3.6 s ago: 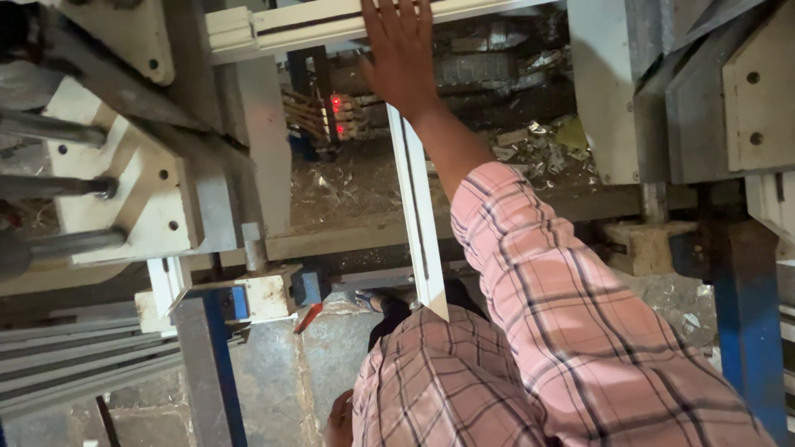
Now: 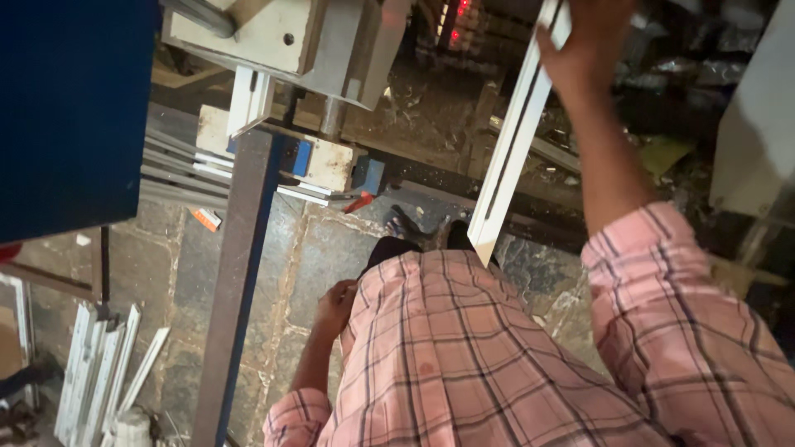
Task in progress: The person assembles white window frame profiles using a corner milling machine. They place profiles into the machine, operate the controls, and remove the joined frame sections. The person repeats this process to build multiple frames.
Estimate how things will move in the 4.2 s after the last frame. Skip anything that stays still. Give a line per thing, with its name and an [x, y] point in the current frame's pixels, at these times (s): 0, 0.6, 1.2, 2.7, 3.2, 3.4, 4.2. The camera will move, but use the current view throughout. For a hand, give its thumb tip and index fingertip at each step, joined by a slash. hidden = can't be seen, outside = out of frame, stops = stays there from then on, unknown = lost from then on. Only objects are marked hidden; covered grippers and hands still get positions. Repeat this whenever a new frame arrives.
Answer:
white cross-shaped window profile assembly: [547, 43] [530, 85] [555, 23] [555, 23] [555, 23] [555, 23] outside
left hand: [357, 281]/[358, 275] [341, 255]/[343, 243] [341, 275]/[376, 289] [485, 317]/[499, 297] [591, 167]/[595, 155] [662, 2]/outside outside
right hand: [530, 29]/outside [426, 267]/[439, 241] [317, 313]/[319, 316] [479, 292]/[467, 266] [625, 352]/[606, 330] [581, 351]/[571, 338] [512, 329]/[511, 324]

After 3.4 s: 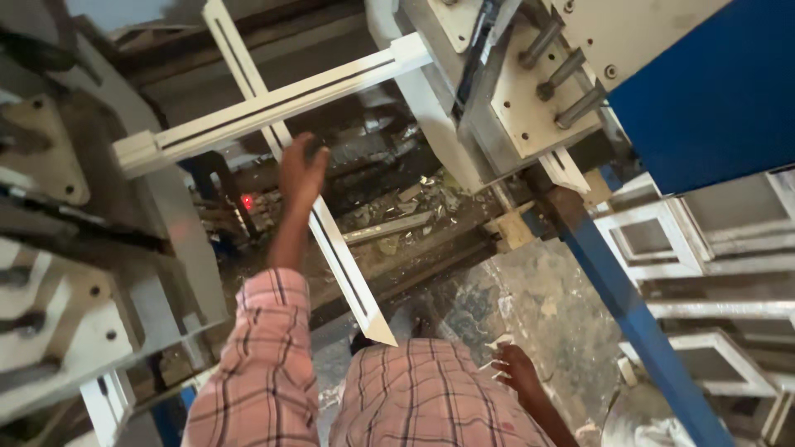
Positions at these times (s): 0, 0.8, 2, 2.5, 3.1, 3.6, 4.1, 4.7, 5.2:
white cross-shaped window profile assembly: [286, 155] [291, 148] [300, 159] [294, 157] [297, 162] [292, 181] [295, 182] [284, 180] [294, 172]
left hand: [328, 148]/[310, 132] [299, 118]/[270, 96] [307, 127]/[279, 105] [310, 133]/[279, 102] [340, 207]/[322, 174] [362, 270]/[354, 244] [364, 268]/[359, 244] [313, 182]/[273, 149] [298, 158]/[256, 127]
right hand: [502, 338]/[492, 336] [452, 370]/[451, 367] [453, 378]/[454, 373] [447, 374]/[448, 369] [443, 359]/[440, 356] [427, 355]/[425, 353] [433, 349]/[432, 348] stops

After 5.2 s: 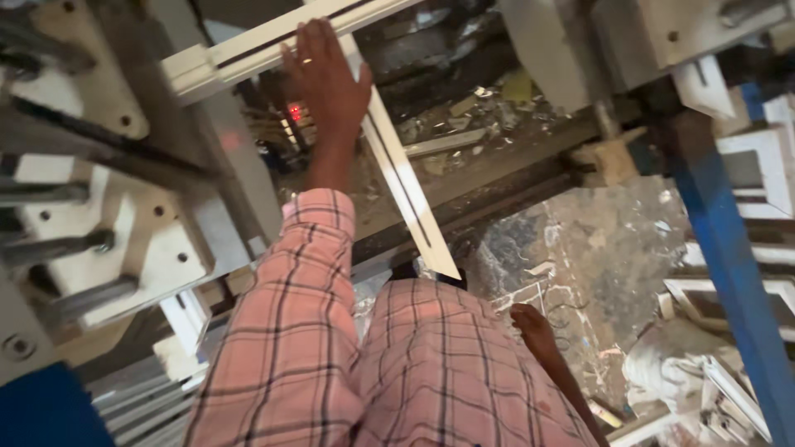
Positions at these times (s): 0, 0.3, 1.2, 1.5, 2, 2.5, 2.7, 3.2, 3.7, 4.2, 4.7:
white cross-shaped window profile assembly: [360, 77] [361, 78] [372, 121] stops
left hand: [368, 60]/[319, 13] [384, 68]/[335, 15] [610, 302]/[609, 280] [613, 301]/[610, 283] [543, 326]/[537, 314] [545, 336]/[535, 322] [543, 336]/[533, 322] [558, 318]/[552, 303] [640, 368]/[620, 325] [591, 341]/[583, 320] [467, 296]/[468, 298]
right hand: [503, 295]/[499, 286] [506, 299]/[505, 292] [600, 269]/[574, 273] [607, 294]/[592, 294] [738, 231]/[755, 234] [737, 222]/[770, 205] [732, 210]/[753, 200] [630, 295]/[623, 269] [576, 318]/[542, 323] [573, 308]/[545, 322] [617, 311]/[599, 308]

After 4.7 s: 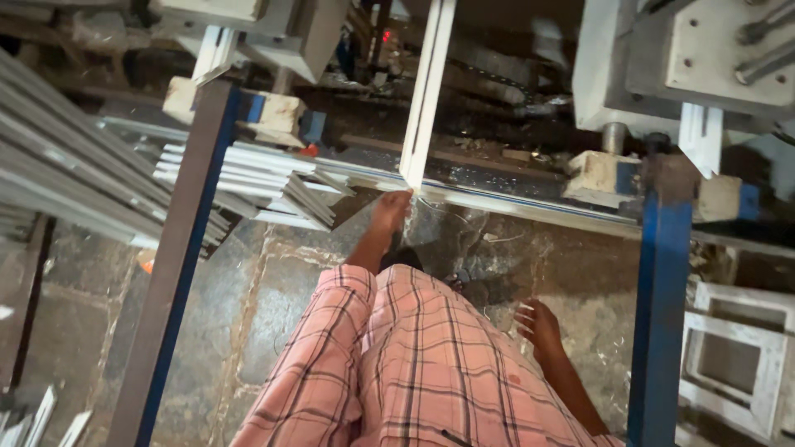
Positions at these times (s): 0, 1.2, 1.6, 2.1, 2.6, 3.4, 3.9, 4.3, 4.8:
white cross-shaped window profile assembly: [435, 50] [437, 6] stops
left hand: [415, 186]/[414, 198] [411, 187]/[404, 188] [412, 192]/[406, 187] [414, 189]/[410, 184] [418, 212]/[414, 197] [462, 347]/[471, 324] [486, 355]/[499, 332] [496, 368]/[509, 352] [439, 274]/[451, 307]
right hand: [529, 289]/[516, 287] [435, 277]/[437, 277] [441, 282]/[441, 284] [464, 275]/[468, 276] [511, 302]/[508, 299] [430, 327]/[409, 308] [474, 285]/[424, 283] [459, 283]/[414, 284] [458, 282]/[443, 316]

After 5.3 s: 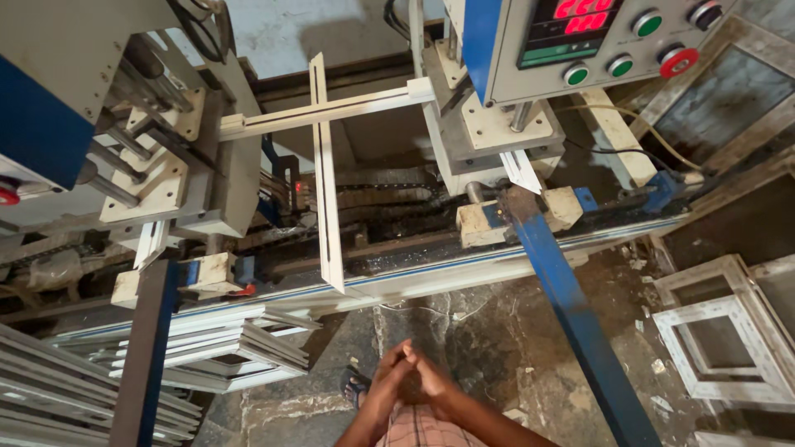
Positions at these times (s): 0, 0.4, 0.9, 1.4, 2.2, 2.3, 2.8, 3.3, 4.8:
left hand: [409, 357]/[412, 345] [415, 365]/[428, 365] [431, 388]/[411, 339] [437, 388]/[412, 340] [430, 383]/[419, 341] [428, 380]/[420, 340] [402, 351]/[399, 316] [304, 321]/[307, 294] [278, 312]/[296, 299]
right hand: [410, 348]/[393, 360] [396, 352]/[378, 373] [387, 365]/[376, 366] [419, 335]/[398, 334] [397, 346]/[373, 355] [395, 342]/[372, 351] [371, 319]/[354, 329] [291, 293]/[280, 303] [280, 303]/[279, 315]

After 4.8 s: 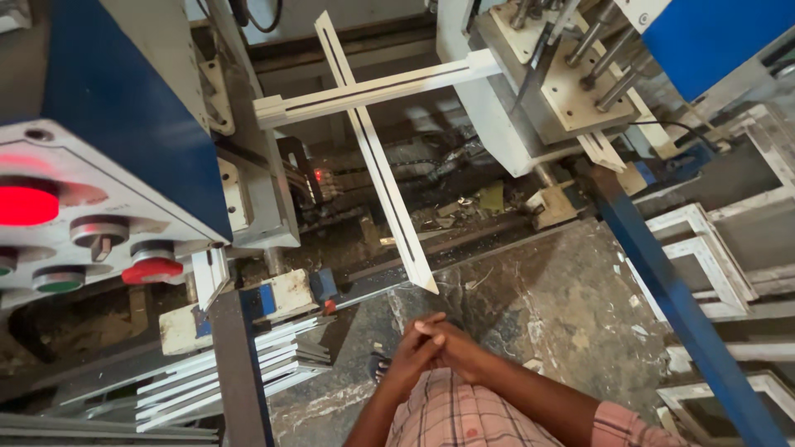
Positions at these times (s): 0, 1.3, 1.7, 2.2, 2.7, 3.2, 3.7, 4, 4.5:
left hand: [439, 336]/[442, 317] [374, 264]/[363, 263] [253, 400]/[252, 399] [240, 435]/[240, 428] [493, 336]/[489, 329] [596, 350]/[587, 337] [513, 334]/[507, 319] [484, 337]/[493, 314] [313, 334]/[314, 331]
right hand: [422, 324]/[409, 335] outside unknown

